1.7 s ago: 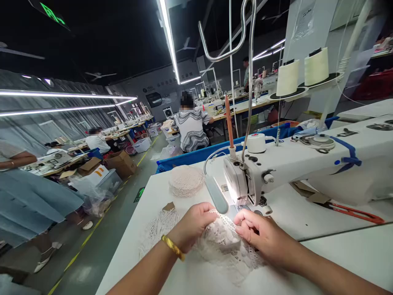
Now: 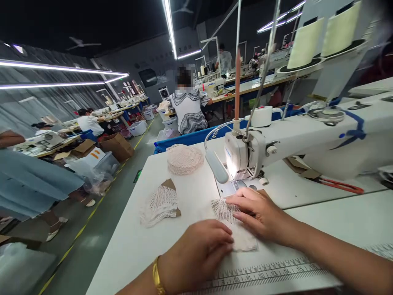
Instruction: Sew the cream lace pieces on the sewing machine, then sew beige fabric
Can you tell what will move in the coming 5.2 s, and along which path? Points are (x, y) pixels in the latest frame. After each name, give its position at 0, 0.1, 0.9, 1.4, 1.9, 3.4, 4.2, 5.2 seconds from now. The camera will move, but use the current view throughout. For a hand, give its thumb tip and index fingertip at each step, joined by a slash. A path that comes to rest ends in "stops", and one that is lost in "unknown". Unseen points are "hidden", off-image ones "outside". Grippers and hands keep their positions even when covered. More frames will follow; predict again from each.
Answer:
cream lace piece: (233, 227) (231, 226) (259, 212) (266, 204) (268, 203) (259, 201) (259, 198) (250, 179)
left hand: (229, 243)/(236, 247) (218, 212)/(221, 212) (240, 199)/(232, 198) (243, 197)/(243, 199) (243, 198)/(247, 202) (239, 199)/(248, 201) (240, 197)/(245, 193) (232, 193)/(236, 201)
right hand: (235, 211)/(226, 204) (237, 216)/(228, 203) (244, 197)/(246, 200) (247, 196)/(250, 201) (246, 199)/(245, 198) (251, 193)/(247, 199) (255, 190)/(246, 192) (252, 191)/(251, 198)

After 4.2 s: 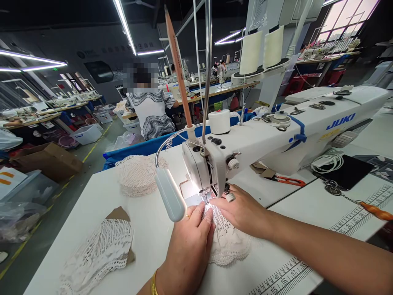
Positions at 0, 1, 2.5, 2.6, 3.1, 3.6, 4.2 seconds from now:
cream lace piece: (227, 240) (212, 212) (212, 212) (211, 211) (209, 208) stops
left hand: (210, 219)/(215, 212) (200, 217)/(205, 226) (212, 232)/(220, 238) (212, 228)/(219, 236) (204, 215)/(211, 220) (205, 210)/(209, 215) (208, 206)/(207, 215)
right hand: (225, 204)/(216, 209) (221, 211)/(221, 219) (220, 227)/(233, 229) (220, 222)/(232, 226) (214, 231)/(218, 217) (218, 202)/(215, 211) (215, 204)/(219, 214)

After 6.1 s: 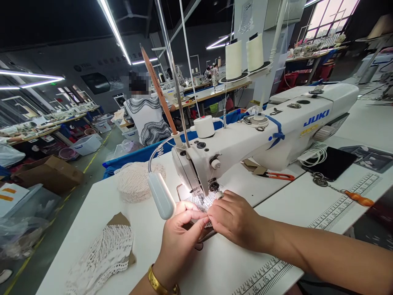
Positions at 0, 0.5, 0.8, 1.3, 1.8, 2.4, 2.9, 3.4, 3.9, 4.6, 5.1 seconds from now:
cream lace piece: (203, 204) (204, 205) (204, 204) (205, 214) (203, 205) (203, 208) (202, 207) (199, 202) (192, 196) (196, 207) (211, 231)
left hand: (209, 216)/(210, 223) (211, 216)/(209, 224) (209, 213)/(206, 223) (211, 235)/(210, 218) (200, 209)/(206, 214) (200, 225)/(211, 233) (198, 221)/(208, 226) (198, 217)/(208, 217) (196, 211)/(202, 208) (190, 213)/(194, 219) (196, 220)/(202, 224)
right hand: (216, 210)/(219, 224) (222, 205)/(222, 219) (217, 208)/(217, 220) (216, 227)/(218, 221) (212, 199)/(214, 205) (214, 219)/(224, 224) (214, 216)/(216, 221) (215, 210)/(219, 216) (214, 207)/(208, 205) (219, 211)/(210, 217) (224, 211)/(224, 220)

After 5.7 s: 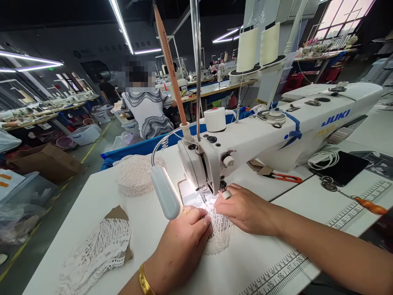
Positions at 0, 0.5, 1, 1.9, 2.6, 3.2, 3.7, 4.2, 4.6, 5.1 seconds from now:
cream lace piece: (217, 229) (209, 215) (205, 206) (196, 194) (190, 216) (190, 236) (208, 252) (214, 254) stops
left hand: (207, 225)/(213, 228) (209, 228)/(215, 227) (202, 226)/(218, 229) (198, 210)/(204, 204) (183, 210)/(183, 222) (179, 207)/(179, 206) (190, 215)/(193, 219) (198, 218)/(210, 206) (198, 218)/(207, 212) (199, 216)/(208, 220)

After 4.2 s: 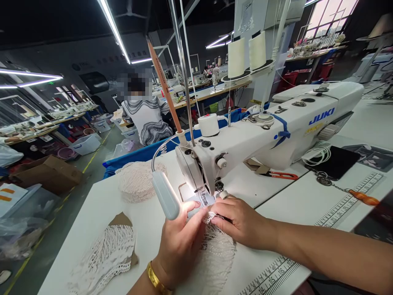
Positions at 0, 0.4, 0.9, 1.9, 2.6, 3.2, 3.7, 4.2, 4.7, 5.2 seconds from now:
cream lace piece: (215, 252) (215, 252) (215, 253) (215, 254) (235, 251) (226, 237) (225, 228) (223, 222) (223, 220) (210, 204)
left hand: (199, 219)/(210, 207) (199, 219)/(207, 213) (199, 217)/(208, 220) (200, 218)/(209, 222) (219, 224)/(212, 239) (207, 219)/(213, 225) (207, 219)/(212, 215) (206, 215)/(211, 211) (204, 214)/(210, 210) (202, 211)/(207, 212)
right hand: (213, 216)/(223, 225) (212, 217)/(225, 227) (213, 219)/(224, 228) (213, 218)/(211, 218) (221, 220)/(222, 223) (220, 212)/(219, 219) (220, 209)/(214, 213) (219, 202)/(212, 205) (217, 202)/(211, 205) (216, 200)/(214, 208)

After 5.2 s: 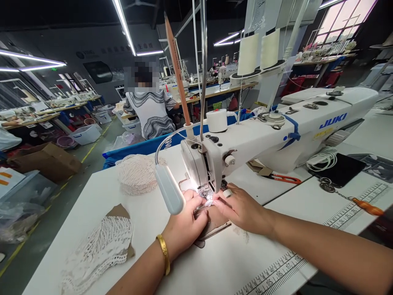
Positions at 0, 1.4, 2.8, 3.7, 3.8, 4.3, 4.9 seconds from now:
cream lace piece: (211, 202) (209, 198) (210, 207) (211, 197) (211, 197) (211, 210) (212, 208)
left hand: (202, 209)/(206, 209) (202, 200)/(204, 207) (200, 210)/(208, 212) (202, 197)/(203, 206) (202, 197)/(203, 205) (202, 213)/(210, 217) (204, 216)/(213, 219)
right hand: (217, 198)/(215, 206) (214, 194)/(211, 197) (222, 209)/(219, 214) (215, 194)/(214, 202) (215, 195)/(215, 202) (219, 214)/(222, 218) (222, 212)/(219, 215)

